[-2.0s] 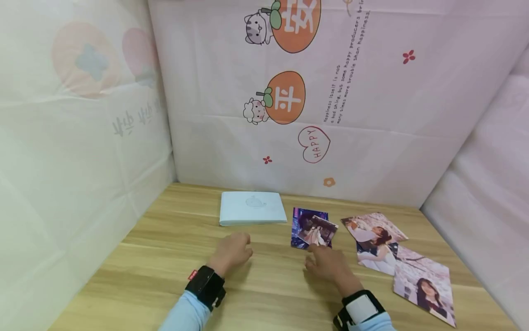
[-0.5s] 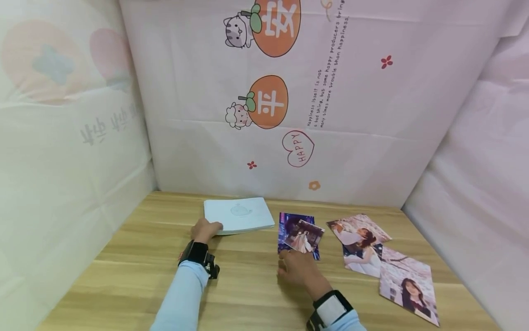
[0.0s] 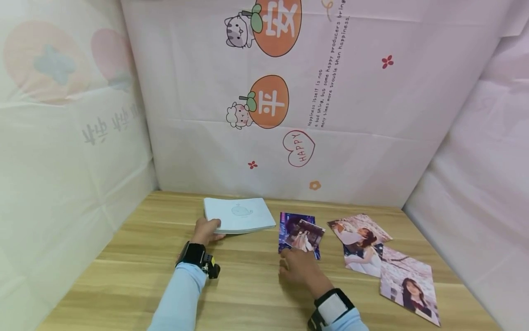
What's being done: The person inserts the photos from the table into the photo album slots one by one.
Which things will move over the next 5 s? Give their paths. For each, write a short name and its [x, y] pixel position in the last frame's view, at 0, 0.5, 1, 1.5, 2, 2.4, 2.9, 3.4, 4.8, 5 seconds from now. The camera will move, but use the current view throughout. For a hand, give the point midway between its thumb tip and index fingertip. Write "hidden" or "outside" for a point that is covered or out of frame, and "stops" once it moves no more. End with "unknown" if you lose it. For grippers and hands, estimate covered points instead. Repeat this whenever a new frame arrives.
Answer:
light blue photo album: [240, 214] [239, 211] [242, 229] [256, 255] [271, 286] [280, 301] [282, 304] [288, 297] [287, 291] [287, 291]
small photo of a woman in a pale dress: [305, 237] [305, 237] [305, 237] [307, 237] [307, 245] [314, 244] stops
purple and blue portrait photo: [297, 232] [297, 232] [296, 230] [296, 236] [299, 251] [306, 250] stops
left hand: [221, 224] [217, 220] [220, 237] [228, 260] [241, 293] [246, 315] [244, 313] [254, 297] [268, 315] [269, 312]
right hand: [286, 264] [289, 262] [295, 262] [315, 264] [328, 264] [335, 265] [336, 272] [335, 272] [338, 296] [337, 295]

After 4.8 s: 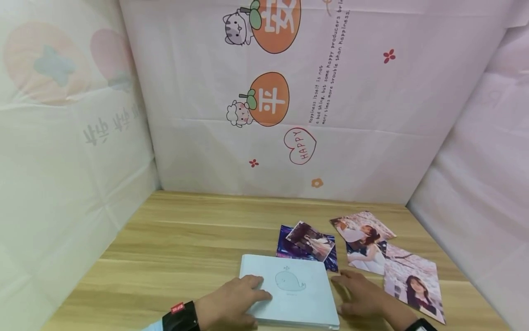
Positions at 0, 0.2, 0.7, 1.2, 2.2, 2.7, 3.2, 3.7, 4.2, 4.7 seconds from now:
light blue photo album: [288, 290] [288, 290] [288, 290] [288, 289] [290, 283] [288, 281] [286, 285] [278, 283] [259, 280] [247, 280]
left hand: [270, 313] [271, 311] [273, 309] [287, 312] [311, 290] [307, 270] [282, 255] [238, 242] [196, 239] [171, 252]

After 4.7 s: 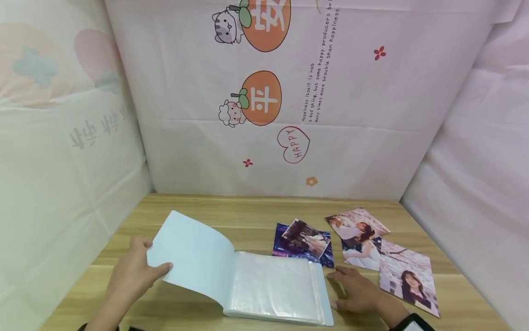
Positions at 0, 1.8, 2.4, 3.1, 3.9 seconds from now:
light blue photo album: [242, 280] [240, 286] [230, 287] stops
left hand: [164, 255] [170, 293] [174, 292] [185, 292] [196, 288]
right hand: [335, 291] [335, 291] [329, 251] [329, 243] [334, 235]

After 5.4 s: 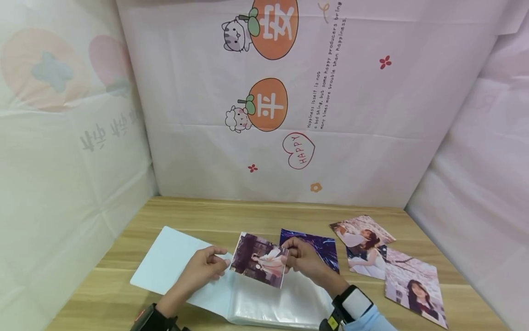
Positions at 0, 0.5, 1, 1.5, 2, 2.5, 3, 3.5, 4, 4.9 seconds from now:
small photo of a woman in a pale dress: [260, 260] [254, 265] [245, 264] [231, 265] [222, 270] [213, 276] [219, 276] [220, 277] [226, 277] [239, 280]
left hand: [234, 257] [237, 265] [231, 265] [218, 267] [208, 271] [198, 277] [202, 275] [203, 273] [208, 274] [219, 275]
right hand: [287, 253] [282, 258] [294, 266] [327, 270] [332, 276] stops

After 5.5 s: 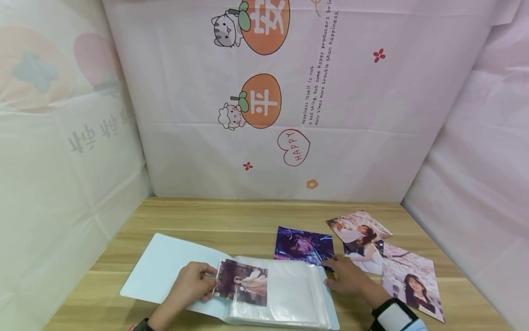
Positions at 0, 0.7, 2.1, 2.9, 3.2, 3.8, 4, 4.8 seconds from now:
light blue photo album: [231, 288] [231, 288] [231, 288] [236, 280] [236, 280] [243, 280] stops
small photo of a woman in a pale dress: [242, 282] [255, 286] [263, 286] [261, 292] [261, 292] [260, 273] [254, 258] [212, 267]
left hand: [222, 280] [232, 284] [244, 284] [253, 316] [250, 314] [252, 293] [250, 283] [215, 256]

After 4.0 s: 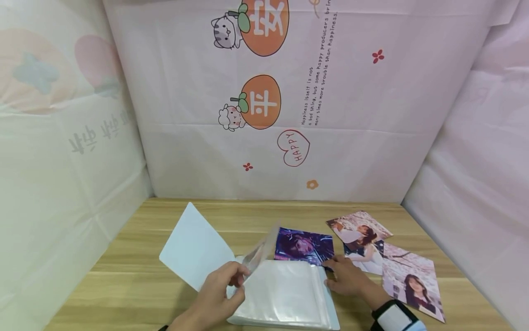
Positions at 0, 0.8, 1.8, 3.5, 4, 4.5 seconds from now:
light blue photo album: [247, 279] [244, 279] [239, 285] [243, 293] stops
small photo of a woman in a pale dress: [254, 258] [212, 266] [204, 272] [197, 287] stops
purple and blue portrait photo: [304, 247] [304, 247] [311, 247] [322, 249] [320, 243] [304, 238]
left hand: [250, 283] [215, 255] [166, 268] [164, 302] stops

